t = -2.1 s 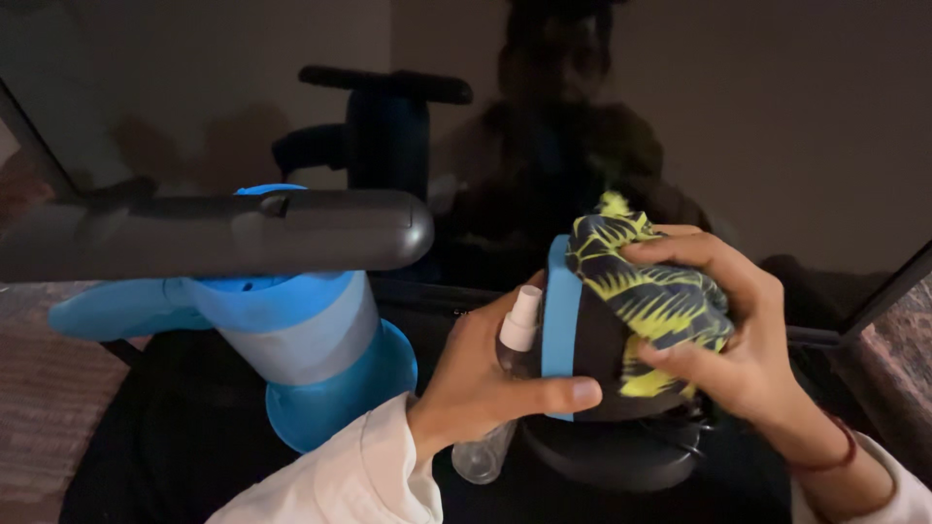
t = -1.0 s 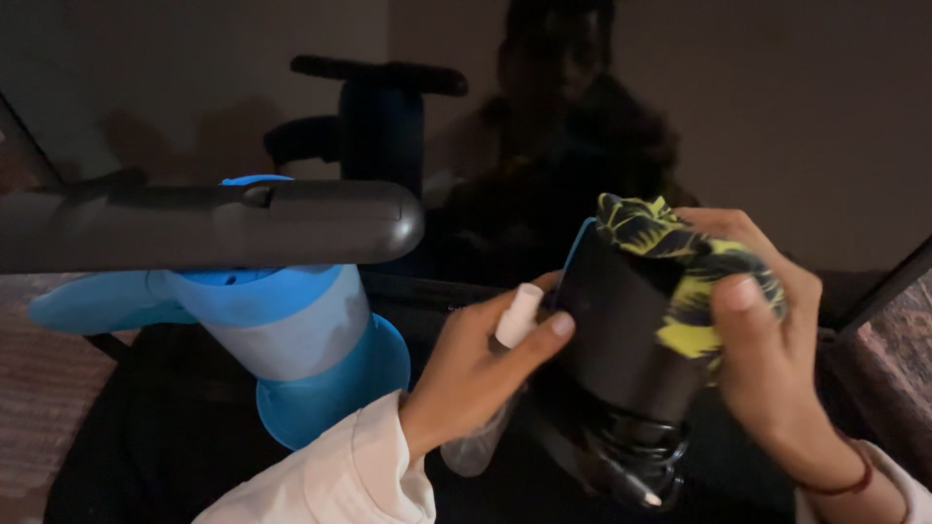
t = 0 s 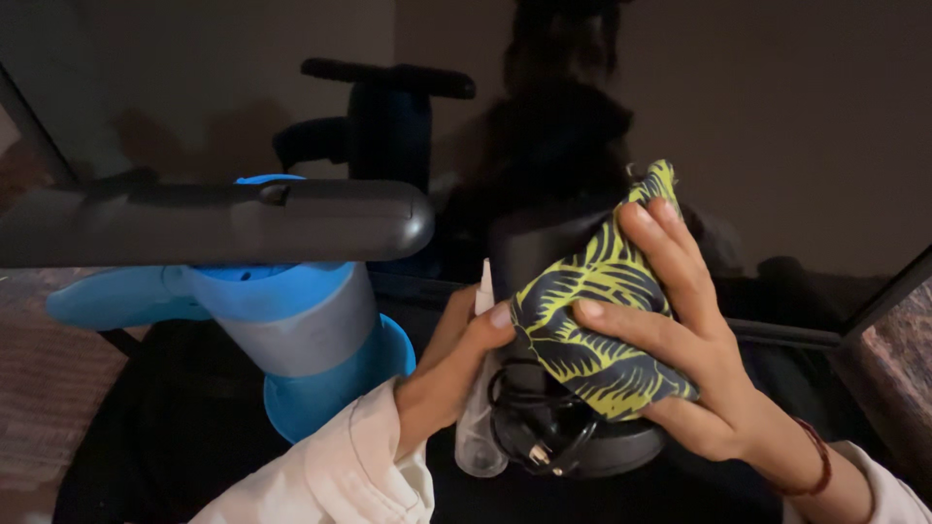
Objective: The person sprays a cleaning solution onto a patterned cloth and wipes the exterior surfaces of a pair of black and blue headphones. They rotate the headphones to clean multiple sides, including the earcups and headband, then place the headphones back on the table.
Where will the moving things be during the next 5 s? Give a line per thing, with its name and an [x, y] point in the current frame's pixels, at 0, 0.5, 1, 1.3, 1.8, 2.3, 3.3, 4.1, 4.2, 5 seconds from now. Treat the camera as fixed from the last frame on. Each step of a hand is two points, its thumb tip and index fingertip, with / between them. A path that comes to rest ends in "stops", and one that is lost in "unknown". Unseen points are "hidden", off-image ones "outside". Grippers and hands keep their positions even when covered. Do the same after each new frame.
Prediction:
black and blue speaker-like device (headphones): [561, 327] [596, 367] [553, 335] [594, 375] [604, 405] [590, 372] [581, 356] [581, 345] [574, 330] [560, 311]
yellow and black patterned cloth: [600, 313] [657, 258] [601, 292] [635, 295] [649, 333] [655, 285] [655, 241] [664, 242] [677, 274] [657, 279]
small clear spray bottle: [482, 393] [500, 380] [489, 406] [502, 390] [503, 400] [502, 371] [492, 403] [490, 399] [492, 396] [492, 387]
left hand: [508, 313]/[554, 304] [579, 391]/[570, 334] [495, 310]/[556, 305] [563, 381]/[570, 335] [565, 394]/[586, 354] [568, 398]/[563, 331] [506, 345]/[549, 334] [524, 350]/[551, 318] [521, 346]/[545, 311] [563, 354]/[543, 290]
right hand: [623, 388]/[586, 313] [687, 284]/[630, 231] [620, 359]/[594, 246] [658, 336]/[616, 257] [675, 357]/[604, 313] [676, 330]/[635, 214] [696, 281]/[597, 267] [691, 276]/[605, 267] [681, 277]/[620, 274] [650, 326]/[635, 302]

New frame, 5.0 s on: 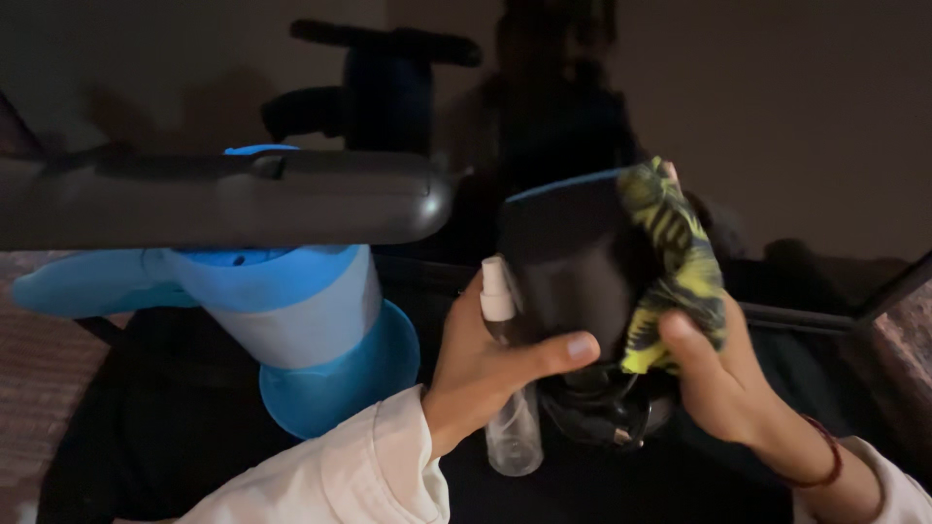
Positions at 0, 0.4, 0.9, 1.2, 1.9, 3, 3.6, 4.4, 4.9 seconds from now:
black and blue speaker-like device (headphones): [582, 298] [577, 263] [601, 289] [612, 303] [605, 314] [600, 319] [630, 365] stops
yellow and black patterned cloth: [677, 265] [781, 271] [730, 356] [736, 375] [719, 388] [745, 248] [739, 276] [734, 284] [782, 240]
small clear spray bottle: [508, 378] [511, 424] [501, 453] [515, 451] [505, 429] [511, 396] [520, 390] [556, 453] [819, 375]
left hand: [588, 345]/[561, 276] [492, 279]/[564, 319] [502, 284]/[597, 343] [521, 298]/[589, 357] [533, 309]/[576, 360] [605, 409]/[539, 246] [542, 395]/[514, 308] [585, 451]/[578, 389] [825, 421]/[891, 323]
right hand: [671, 314]/[651, 288] [723, 379]/[782, 280] [599, 422]/[596, 424] [634, 426]/[635, 446] [630, 411]/[629, 454] [791, 229]/[731, 218] [885, 248]/[800, 203] [861, 240]/[740, 211] outside

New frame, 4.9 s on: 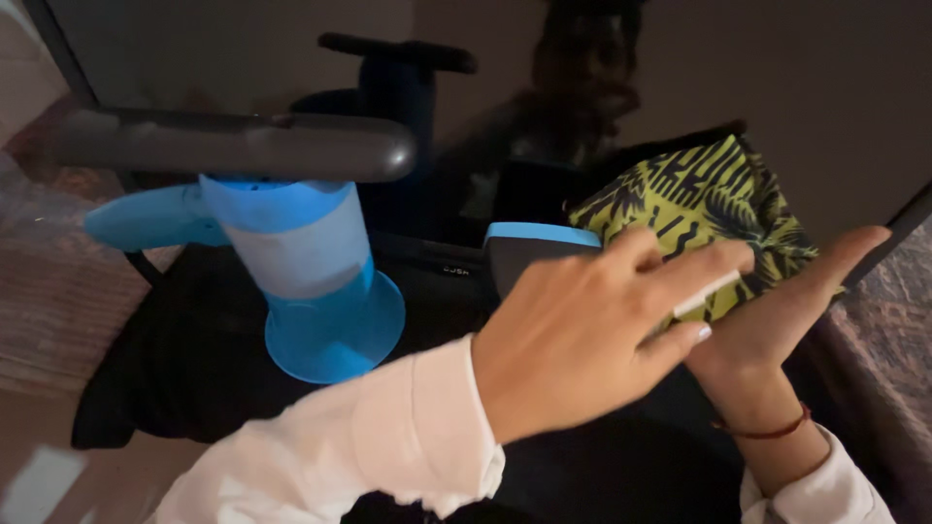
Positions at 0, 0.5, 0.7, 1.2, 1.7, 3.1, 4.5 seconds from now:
yellow and black patterned cloth: [706, 215] [747, 220] [742, 213] [742, 238] [732, 261] [680, 246] [534, 338]
small clear spray bottle: [692, 298] [693, 278] [709, 285] [709, 262] [720, 209] [604, 370] [462, 329]
left hand: [696, 337]/[739, 254] [726, 359]/[733, 252] [747, 372]/[757, 250] [732, 362]/[758, 220] [752, 328]/[774, 155] [691, 440]/[735, 377] [524, 312]/[506, 234]
right hand: [877, 253]/[835, 184] [930, 276]/[921, 212] [905, 270]/[888, 201] [890, 264]/[896, 192] [916, 259]/[816, 177] [865, 243]/[781, 191] [608, 397]/[576, 286]

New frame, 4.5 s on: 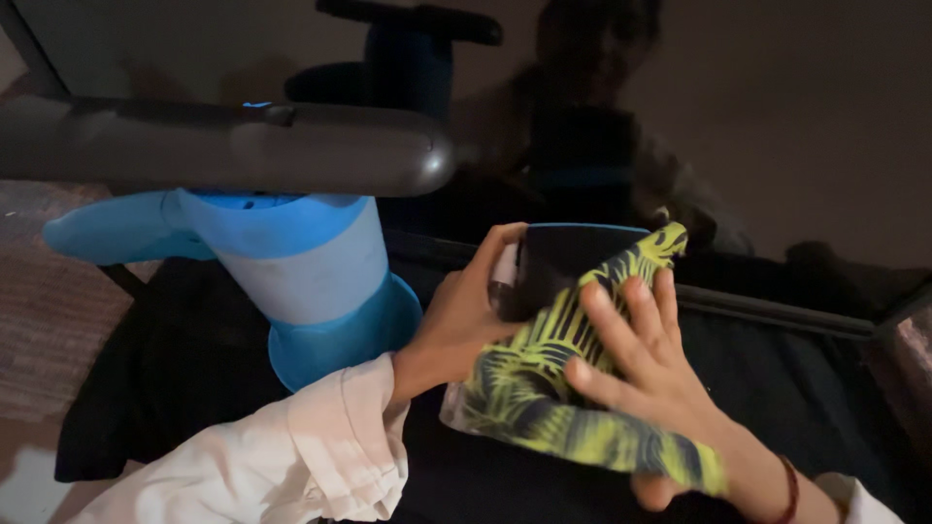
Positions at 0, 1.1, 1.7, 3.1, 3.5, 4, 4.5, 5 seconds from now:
black and blue speaker-like device (headphones): [561, 277] [552, 307] [591, 303] [565, 311] [544, 340] [555, 313] [535, 276] [560, 290]
yellow and black patterned cloth: [575, 364] [566, 230] [666, 256] [727, 304] [519, 284] [741, 311] [586, 323] [721, 247]
small clear spray bottle: [484, 342] [475, 363] [468, 368] [469, 382] [465, 399] [468, 373] [470, 371] [468, 349]
left hand: [555, 324]/[529, 233] [556, 296]/[500, 199] [539, 302]/[543, 269] [545, 350]/[512, 253] [544, 374]/[502, 222] [535, 372]/[499, 229] [541, 384]/[496, 218] [541, 391]/[511, 214]
right hand: [666, 436]/[623, 303] [557, 279]/[581, 149] [667, 270]/[652, 206] [741, 290]/[713, 289] [538, 321]/[512, 240] [754, 307]/[725, 320] [612, 430]/[550, 324] [755, 268]/[700, 267]

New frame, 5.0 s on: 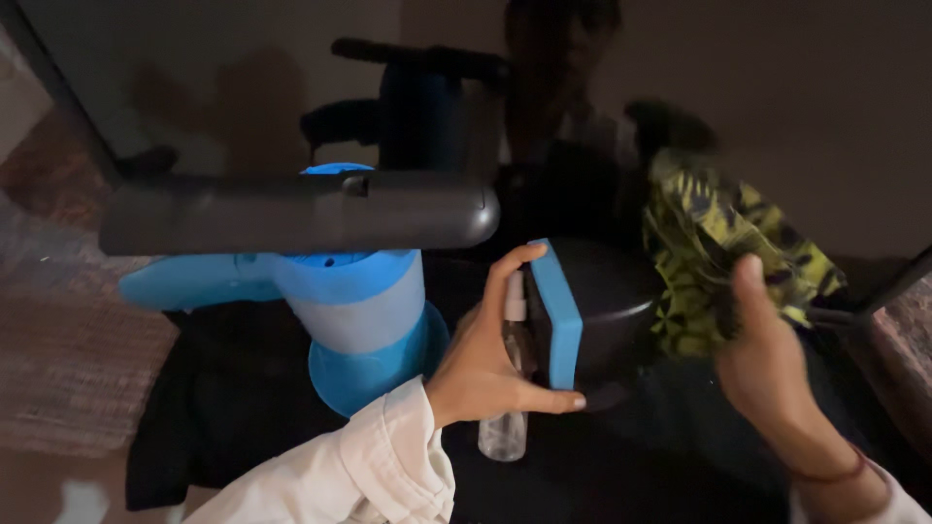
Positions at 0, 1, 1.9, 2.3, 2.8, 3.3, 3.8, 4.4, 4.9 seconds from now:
black and blue speaker-like device (headphones): [590, 317] [620, 353] [552, 329] [575, 312] [563, 334] [586, 322] [610, 342] [592, 337] [589, 351]
yellow and black patterned cloth: [721, 262] [626, 253] [598, 312] [721, 322] [601, 313] [743, 288] [606, 251] [678, 400] [637, 269]
small clear spray bottle: [507, 371] [515, 407] [495, 382] [501, 377] [505, 383] [501, 378] [509, 403] [507, 392] [511, 410]
left hand: [576, 406]/[536, 246] [580, 438]/[590, 293] [566, 357]/[513, 238] [570, 350]/[513, 235] [586, 374]/[526, 241] [572, 363]/[523, 241] [587, 413]/[573, 265] [591, 386]/[544, 250] [598, 405]/[556, 264]
right hand: [753, 282]/[703, 279] [706, 277]/[633, 284] [576, 381]/[592, 296] [768, 339]/[730, 361] [584, 389]/[602, 278] [787, 311]/[799, 260] [695, 264]/[619, 276] [696, 474]/[708, 446] [639, 352]/[628, 322]

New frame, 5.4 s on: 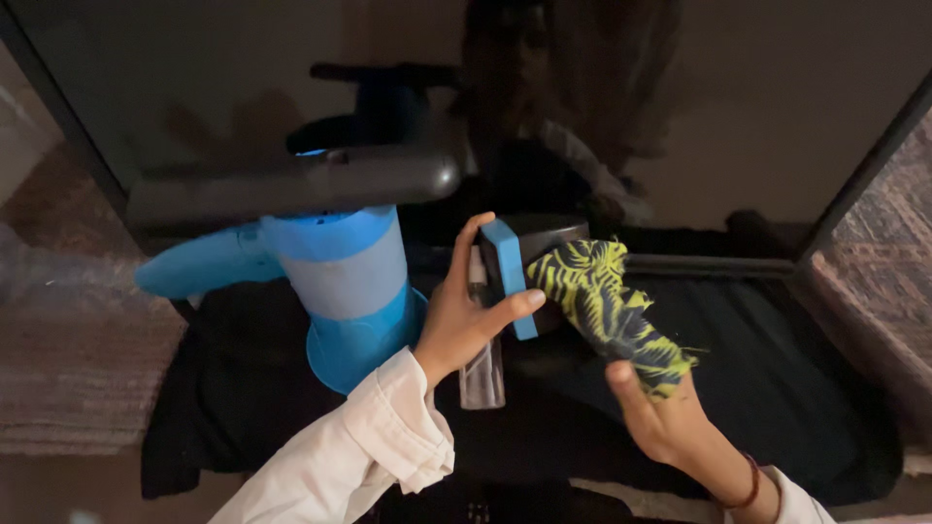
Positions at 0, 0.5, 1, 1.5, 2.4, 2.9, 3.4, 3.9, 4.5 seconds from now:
black and blue speaker-like device (headphones): [532, 277] [535, 300] [552, 308] [513, 301] [542, 303] [544, 310] [557, 270] [556, 266] [531, 260]
yellow and black patterned cloth: [607, 309] [586, 224] [636, 318] [563, 276] [546, 201] [544, 219] [609, 192] [593, 211] [583, 260]
small clear spray bottle: [481, 342] [484, 361] [485, 366] [478, 361] [478, 365] [474, 368] [499, 345] [498, 329] [496, 313]
left hand: [535, 301]/[488, 214] [561, 339]/[508, 224] [555, 334]/[499, 224] [533, 314]/[477, 224] [535, 329]/[483, 228] [535, 336]/[489, 228] [568, 285]/[504, 199] [573, 295]/[512, 197] [550, 270]/[487, 195]
right hand: [608, 364]/[607, 356] [565, 299]/[562, 266] [624, 360]/[611, 350] [542, 347]/[554, 278] [613, 203]/[573, 200] [575, 254]/[547, 237] [607, 199]/[587, 190] [584, 272]/[589, 196] [578, 323]/[591, 230]

